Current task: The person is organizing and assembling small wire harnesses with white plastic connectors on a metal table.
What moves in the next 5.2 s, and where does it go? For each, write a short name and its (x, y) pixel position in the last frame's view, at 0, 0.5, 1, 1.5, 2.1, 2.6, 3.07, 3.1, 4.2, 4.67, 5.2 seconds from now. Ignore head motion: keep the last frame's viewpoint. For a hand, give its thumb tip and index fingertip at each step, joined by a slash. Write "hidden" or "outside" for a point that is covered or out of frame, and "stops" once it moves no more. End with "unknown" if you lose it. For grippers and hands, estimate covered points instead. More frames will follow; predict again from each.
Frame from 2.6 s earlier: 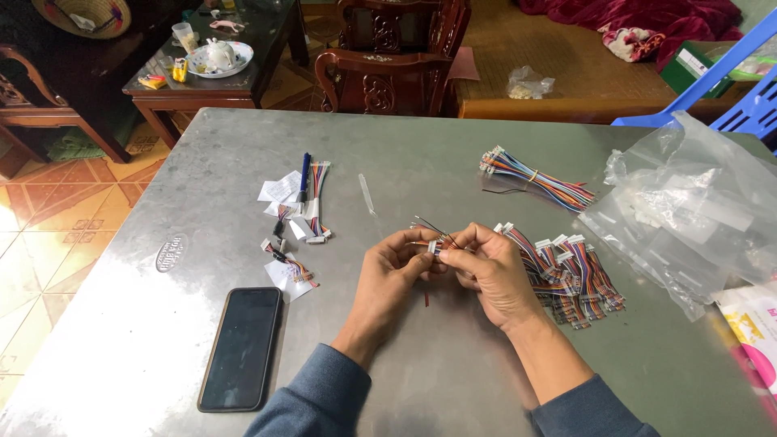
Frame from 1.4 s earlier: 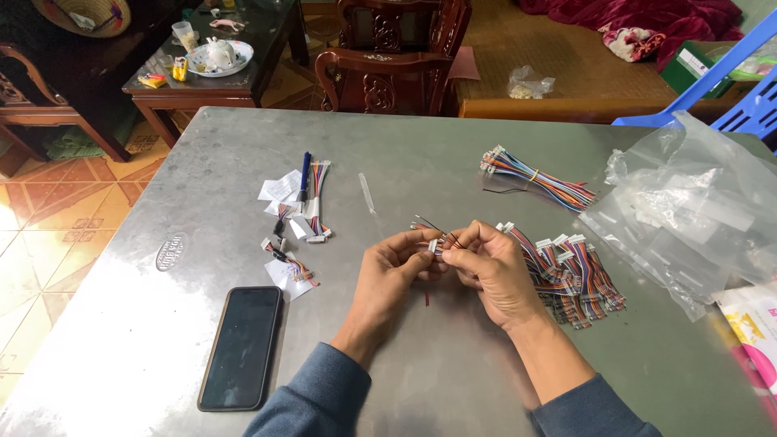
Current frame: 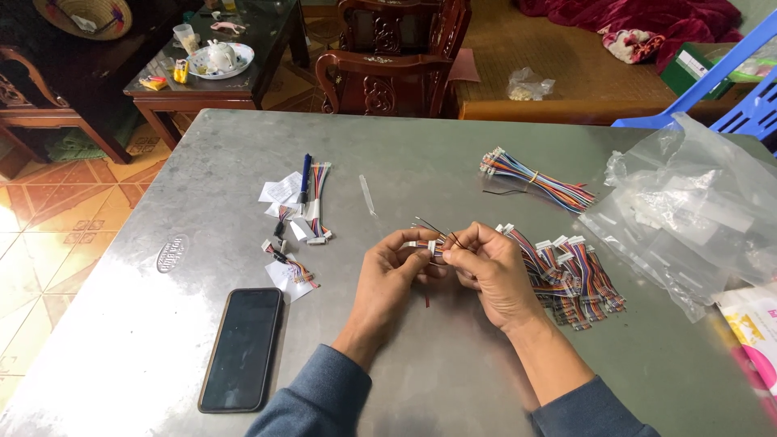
multicolored wire harness: (448, 240) (445, 240) (441, 238) (446, 241) (443, 238) (442, 242) (440, 241) (440, 241) (435, 250) (443, 251) (432, 245)
small white plastic connector: (432, 246) (433, 247) (434, 248) (432, 248) (434, 248) (434, 250) (433, 250) (433, 250) (410, 255) (412, 259) (416, 264)
left hand: (429, 255)/(437, 235) (431, 255)/(439, 237) (434, 246)/(440, 239) (431, 251)/(438, 237) (432, 252)/(441, 238) (433, 254)/(440, 239) (432, 253)/(443, 240) (432, 253)/(443, 239) (412, 268)/(420, 249) (417, 266)/(423, 254) (405, 248)/(408, 242)
right hand: (440, 255)/(451, 254) (438, 257)/(450, 255) (436, 253)/(449, 252) (440, 253)/(452, 254) (442, 251)/(452, 249) (445, 254)/(455, 257) (442, 257)/(449, 258) (442, 257)/(449, 258) (453, 265)/(449, 260) (454, 261)/(457, 251) (447, 250)/(449, 255)

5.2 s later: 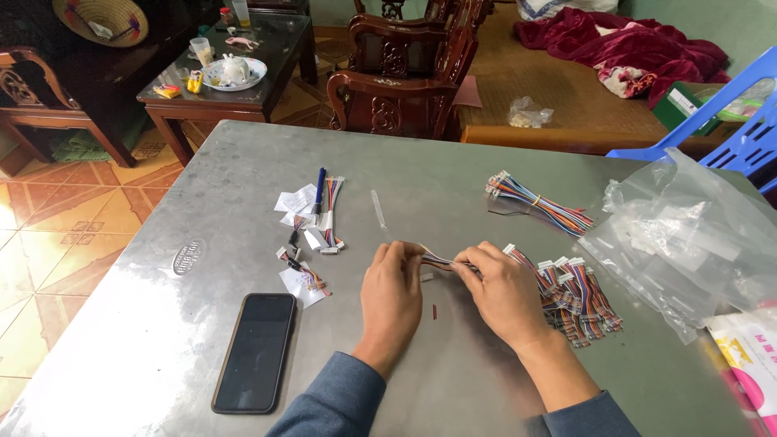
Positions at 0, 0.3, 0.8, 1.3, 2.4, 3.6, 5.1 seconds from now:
multicolored wire harness: (442, 261) (444, 257) (458, 248) (454, 246) (470, 251) (458, 259) (467, 257)
small white plastic connector: (426, 277) (426, 277) (426, 277) hidden hidden (437, 259) (444, 260)
left hand: (417, 262)/(420, 257) (405, 255)/(411, 252) (423, 268)/(428, 256) (443, 269)/(446, 262) (431, 281)/(429, 275) (433, 260)/(438, 251) (441, 270)/(447, 247)
right hand: (456, 266)/(458, 271) (457, 264)/(453, 270) (455, 260)/(459, 259) (452, 251)/(461, 255) (464, 256)/(466, 256) (444, 271)/(448, 270) (454, 271)/(462, 269)

